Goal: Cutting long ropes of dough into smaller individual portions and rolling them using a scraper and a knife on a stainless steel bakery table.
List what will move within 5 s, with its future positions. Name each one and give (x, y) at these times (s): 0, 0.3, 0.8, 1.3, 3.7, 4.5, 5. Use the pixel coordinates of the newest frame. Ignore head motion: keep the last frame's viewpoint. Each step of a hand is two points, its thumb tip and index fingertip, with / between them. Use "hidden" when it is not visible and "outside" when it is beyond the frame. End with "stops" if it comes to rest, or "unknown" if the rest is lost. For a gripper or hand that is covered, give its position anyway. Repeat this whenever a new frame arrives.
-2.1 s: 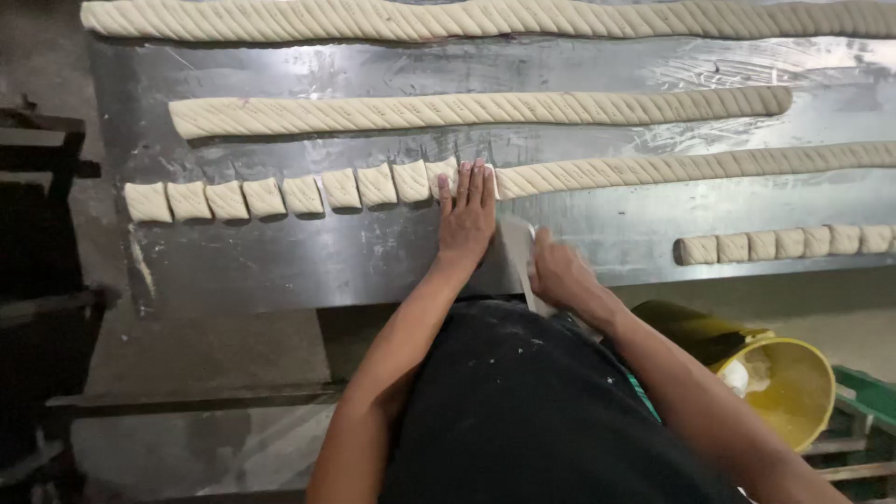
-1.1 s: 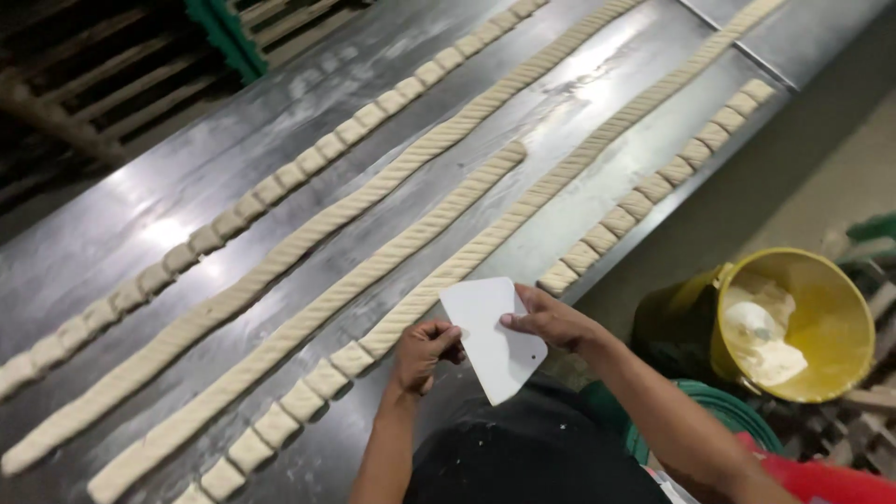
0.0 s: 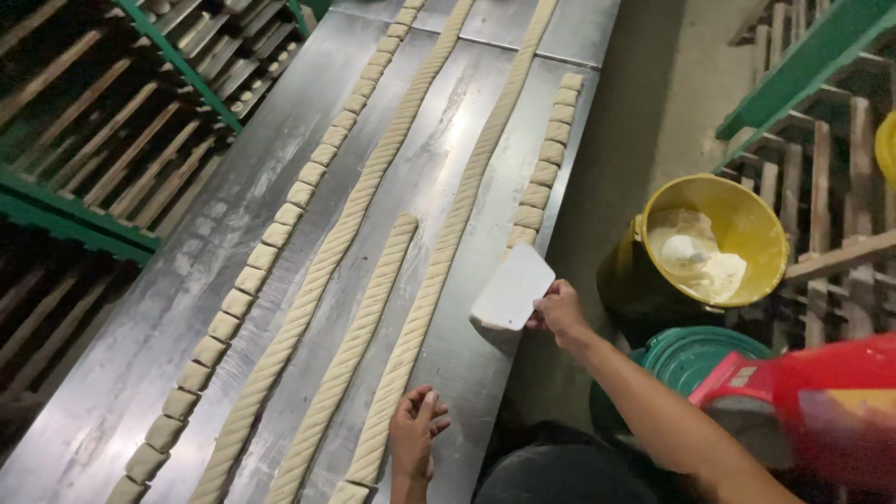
white plastic dough scraper: (512, 290) (526, 281) (609, 229) (658, 175) hidden outside outside
left hand: (430, 398)/(430, 392) (446, 384)/(446, 381) (590, 263)/(588, 264) (607, 200)/(599, 198) outside outside outside
right hand: (534, 297)/(541, 290) (556, 294)/(559, 287) (636, 232)/(629, 226) (671, 172)/(660, 167) unknown

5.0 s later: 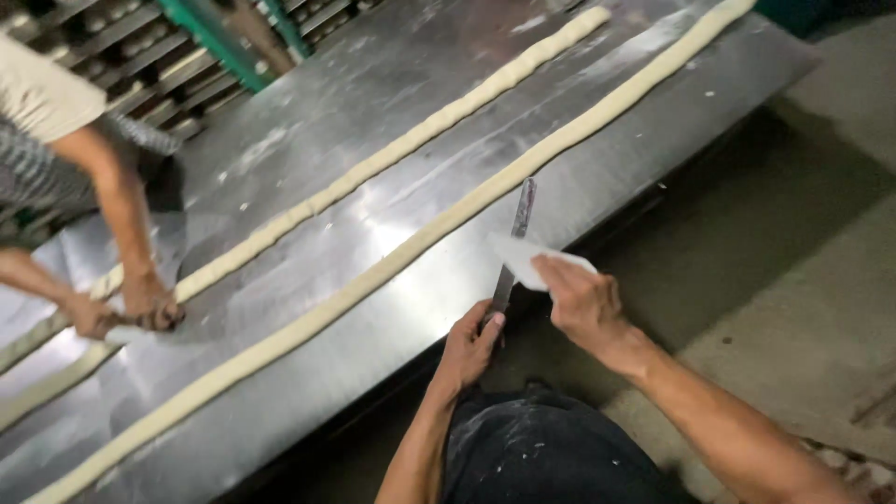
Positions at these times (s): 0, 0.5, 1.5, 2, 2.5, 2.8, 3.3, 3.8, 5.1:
white plastic dough scraper: (538, 263) (459, 341) outside outside outside outside outside outside outside
long knife with wooden handle: (512, 259) (449, 347) outside outside outside outside outside outside outside
left hand: (502, 322)/(503, 309) (452, 410)/(455, 392) outside outside outside outside outside outside outside
right hand: (560, 280)/(541, 258) (493, 335)/(463, 317) outside outside outside outside outside outside outside

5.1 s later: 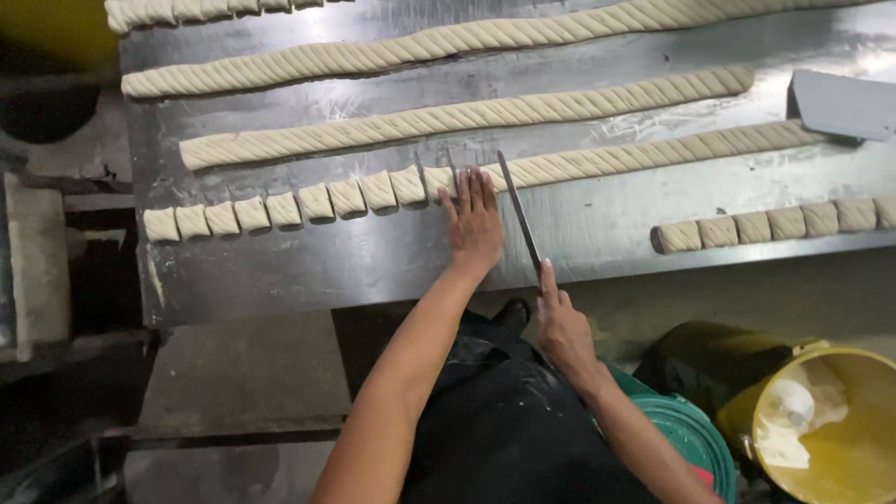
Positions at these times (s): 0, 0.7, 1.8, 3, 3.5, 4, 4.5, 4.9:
long knife with wooden handle: (525, 228) (503, 224) (504, 253) (623, 294) (694, 297) (797, 351) outside outside
left hand: (491, 208)/(482, 171) (490, 202)/(482, 168) (490, 204)/(482, 169) (504, 190)/(499, 165) (551, 219)/(547, 194) (637, 369)/(651, 351) (584, 401)/(603, 399) (521, 473)/(524, 479)
right hand: (539, 305)/(552, 263) (516, 302)/(525, 257) (507, 324)/(518, 277) (610, 382)/(625, 332) (658, 377)/(666, 333) (682, 364)/(697, 352) (599, 448)/(621, 451) outside

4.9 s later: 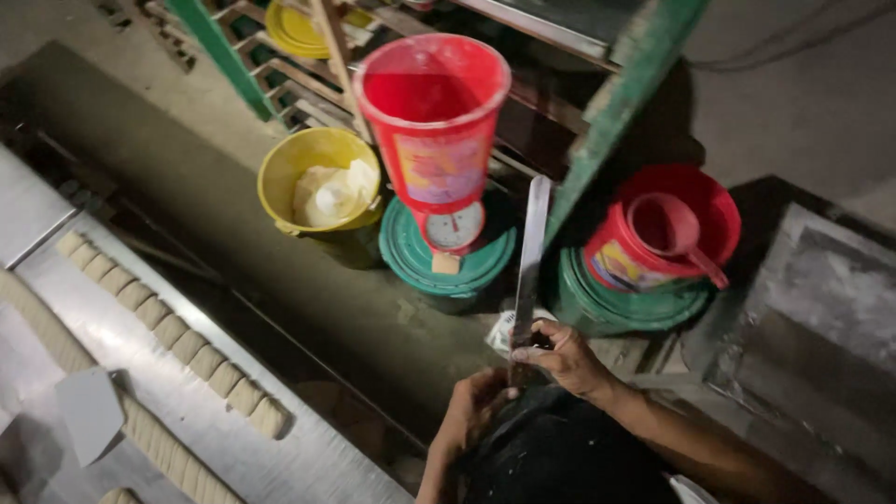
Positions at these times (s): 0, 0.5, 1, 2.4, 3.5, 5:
long knife with wooden handle: (528, 280) (682, 287) (763, 251) (746, 214) (746, 242) hidden
left hand: (513, 392)/(515, 380) (613, 394)/(613, 381) (695, 349)/(693, 349) (734, 249)/(738, 270) (496, 385)/(490, 382) (332, 482)/(333, 484)
right hand: (519, 355)/(517, 346) (636, 367)/(623, 348) (748, 354)/(738, 348) (784, 393)/(773, 387) (630, 336)/(620, 327) (156, 361)/(108, 378)

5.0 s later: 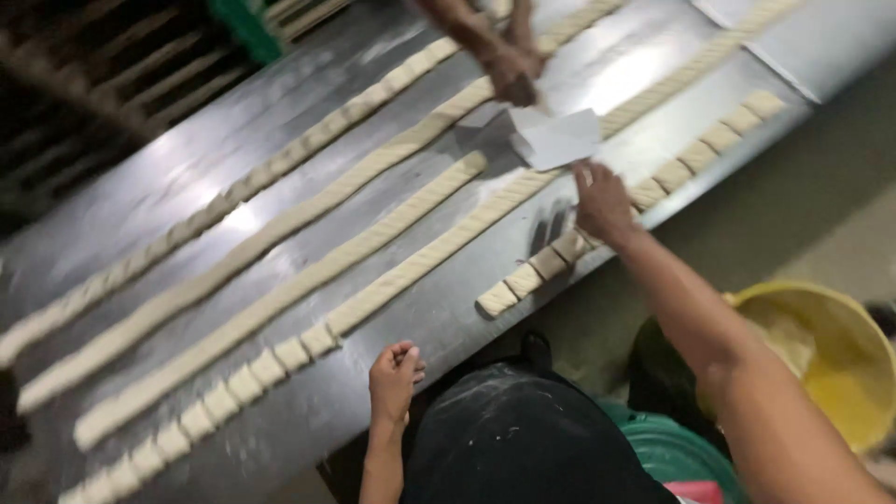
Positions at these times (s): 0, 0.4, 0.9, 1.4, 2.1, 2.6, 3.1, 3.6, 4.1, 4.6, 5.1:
white plastic dough scraper: (559, 139) (560, 134) (561, 132) (477, 263) (372, 318) (359, 322) (358, 316) (357, 312) (385, 336) (422, 306) (380, 308)
left hand: (415, 350)/(415, 346) (417, 416)/(416, 411) (415, 446)/(416, 440) (378, 403)/(370, 398) (357, 329)/(338, 308) (355, 330)/(335, 310) (354, 330)/(329, 311) (357, 325)/(330, 308) (361, 324)/(337, 306) (341, 320)/(314, 300) (382, 314)/(358, 293)
right hand: (582, 203)/(577, 165) (570, 172)/(563, 141) (574, 150)/(575, 143) (500, 252)/(490, 251) (371, 321)/(375, 291) (356, 321)/(358, 292) (357, 316)/(360, 295) (357, 313)/(359, 292) (385, 334)/(388, 307) (419, 304)/(430, 281) (380, 306)/(378, 275)

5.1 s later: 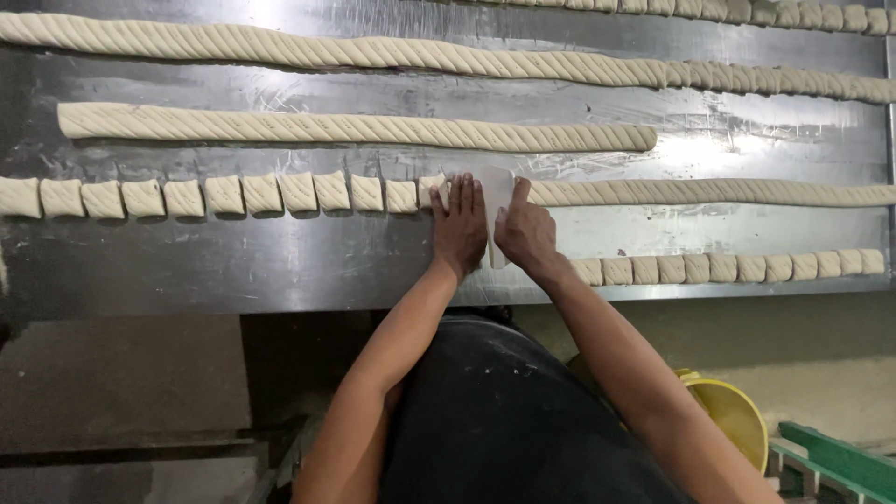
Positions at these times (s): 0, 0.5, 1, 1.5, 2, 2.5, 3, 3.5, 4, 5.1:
white plastic dough scraper: (497, 213) (483, 219) (498, 243) (514, 268) (531, 294) (694, 335) (763, 366) (778, 382) (835, 378) outside
left hand: (480, 217)/(473, 181) (482, 225)/(475, 186) (476, 227)/(477, 185) (468, 219)/(468, 185) (467, 214)/(467, 182) (462, 236)/(452, 193) (541, 254)/(545, 217) (662, 266)/(684, 245) (710, 262)/(730, 250) outside
right hand: (501, 211)/(521, 181) (484, 212)/(503, 187) (475, 201)/(498, 183) (481, 214)/(497, 204) (536, 296)/(542, 270) (702, 334)/(709, 320) (782, 368)/(782, 349) (796, 389)/(801, 372) (850, 382)/(844, 372) outside

